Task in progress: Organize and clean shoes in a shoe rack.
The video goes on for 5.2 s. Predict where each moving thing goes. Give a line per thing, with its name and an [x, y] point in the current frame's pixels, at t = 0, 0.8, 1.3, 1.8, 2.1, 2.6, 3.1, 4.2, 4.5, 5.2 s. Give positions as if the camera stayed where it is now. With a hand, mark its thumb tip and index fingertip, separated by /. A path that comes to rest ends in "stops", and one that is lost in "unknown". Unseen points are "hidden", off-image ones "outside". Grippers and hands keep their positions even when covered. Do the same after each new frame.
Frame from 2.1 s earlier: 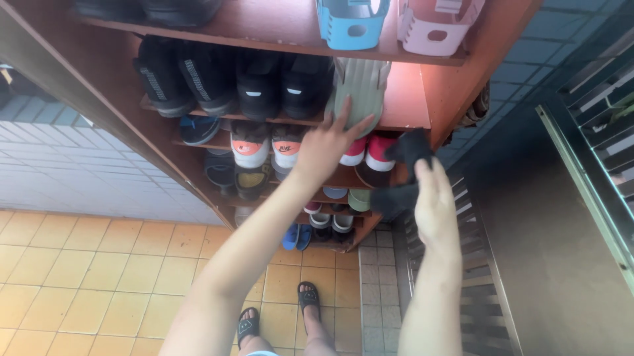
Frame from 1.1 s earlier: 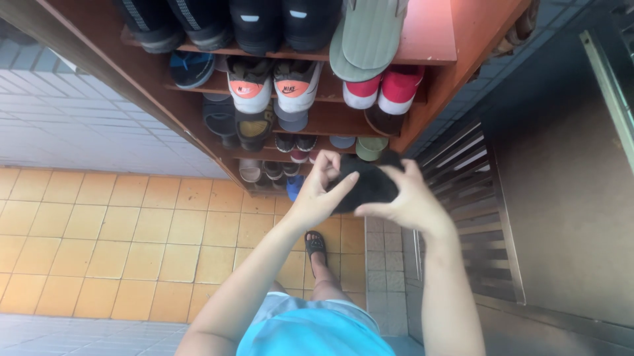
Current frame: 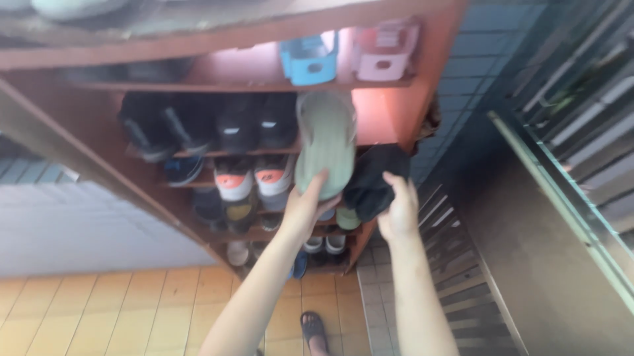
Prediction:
dark cleaning cloth: [376, 178] [349, 118] [348, 96] [372, 122] [375, 123] [373, 117] [397, 242] [350, 174] [330, 143] [302, 113]
pair of pale green flip-flops: [326, 144] hidden hidden hidden [313, 228] [311, 218] [371, 157] [358, 113] stops
pair of black sneakers with white heel marks: [257, 121] [257, 121] [257, 121] [257, 121] [257, 121] [257, 121] [257, 121] [256, 112] [252, 114] [228, 248]
right hand: [390, 174]/[386, 159] [314, 123]/[320, 105] [324, 108]/[323, 90] [356, 112]/[368, 107] [360, 115]/[372, 105] [364, 128]/[360, 114] [419, 228]/[419, 216] [386, 167]/[367, 162] [345, 138]/[337, 121] [281, 113]/[291, 95]

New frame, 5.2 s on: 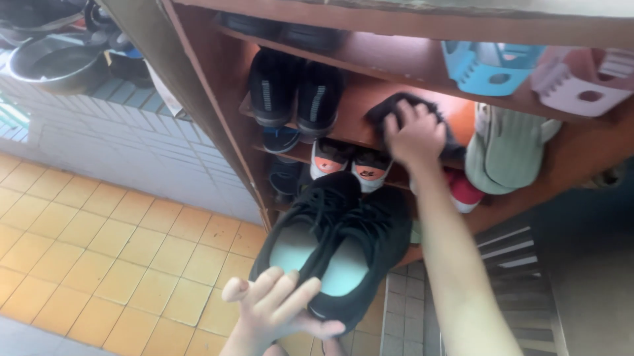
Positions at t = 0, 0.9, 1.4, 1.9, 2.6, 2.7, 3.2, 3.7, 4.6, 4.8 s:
dark cleaning cloth: [411, 124] [387, 105] [390, 111] [411, 139] [425, 278] [424, 280] [364, 213] [338, 143] [333, 111] [281, 112]
pair of black sneakers with white heel marks: [332, 252] [306, 248] [311, 248] [333, 220] [405, 121] [406, 122] [392, 127] stops
pair of black sneakers with gray heel stripes: [294, 92] [294, 92] [294, 92] [294, 92] [294, 92] [294, 92] [294, 92] [279, 91] [194, 184] [185, 188]
left hand: [344, 320]/[307, 279] [264, 296]/[281, 296] [267, 294]/[278, 297] [336, 322]/[297, 270] [438, 145]/[408, 122] [438, 142]/[412, 117] [309, 116]/[300, 86] [315, 118]/[300, 84] [181, 257]/[163, 236] [156, 261]/[158, 248]
right hand: [390, 118]/[405, 102] [366, 93]/[368, 80] [356, 111]/[357, 92] [406, 154]/[400, 145] [452, 272]/[438, 254] [451, 272]/[436, 254] [395, 208]/[382, 192] [357, 136]/[356, 122] [314, 89]/[325, 76] [284, 115]/[282, 98]

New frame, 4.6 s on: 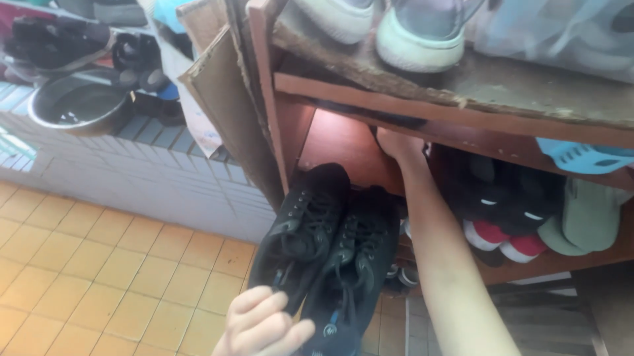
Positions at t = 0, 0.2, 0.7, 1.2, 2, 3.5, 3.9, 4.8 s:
dark cleaning cloth: [401, 141] [355, 147] [336, 134] [342, 104] [425, 217] [433, 227] [438, 228] [535, 292]
pair of black sneakers with gray heel stripes: [327, 257] [311, 258] [306, 268] [288, 262] [344, 223] [409, 176] stops
pair of white and orange Nike sneakers: [459, 220] [459, 220] [459, 220] [459, 220] hidden [423, 185] [423, 198] hidden
left hand: [320, 342]/[303, 320] [286, 343]/[292, 331] [294, 352]/[288, 326] [257, 343]/[264, 326] [369, 320]/[326, 278] [403, 202]/[383, 167] [409, 210]/[388, 176] [525, 328]/[543, 295]
right hand: [382, 119]/[392, 105] [360, 151]/[354, 131] [332, 137]/[324, 120] [337, 103]/[331, 92] [417, 206]/[413, 190] [444, 220]/[460, 202] [445, 221]/[456, 205] [601, 297]/[558, 260]

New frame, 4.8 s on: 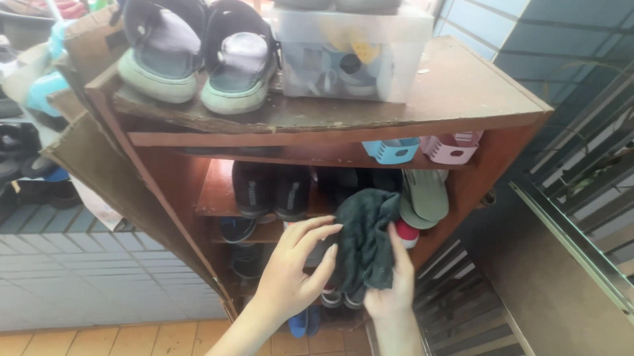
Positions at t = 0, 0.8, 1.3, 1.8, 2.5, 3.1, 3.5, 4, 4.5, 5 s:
dark cleaning cloth: [365, 240] [473, 226] [505, 202] [522, 121] [440, 91] [456, 87] [432, 59] [423, 99] [421, 44] [428, 56]
left hand: [333, 253]/[336, 228] [426, 231]/[427, 226] [431, 202]/[436, 189] [388, 126]/[401, 108] [384, 96]/[392, 49] [382, 98]/[396, 49] [387, 106]/[400, 56] [383, 105]/[398, 53] [388, 108]/[404, 56] [387, 105]/[405, 54]
right hand: [397, 229]/[370, 214] [514, 226]/[483, 198] [568, 202]/[523, 178] [546, 130]/[524, 121] [436, 97]/[431, 90] [454, 86]/[443, 78] [435, 59]/[424, 52] [423, 103]/[405, 96] [403, 44]/[397, 28] [401, 46]/[395, 41]

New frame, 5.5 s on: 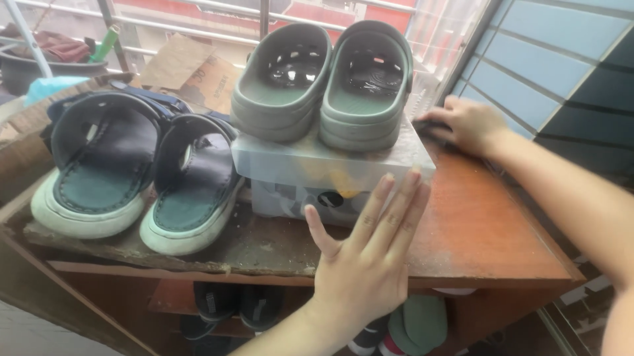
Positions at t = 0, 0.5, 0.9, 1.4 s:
dark cleaning cloth: [441, 133] [456, 164] [500, 235] [516, 254]
left hand: [388, 239]/[417, 180] [385, 239]/[412, 181] [389, 248]/[419, 190] [387, 256]/[418, 196]
right hand: [429, 128]/[422, 118] [422, 181]/[401, 158] [516, 247]/[496, 257] [546, 267]/[519, 276]

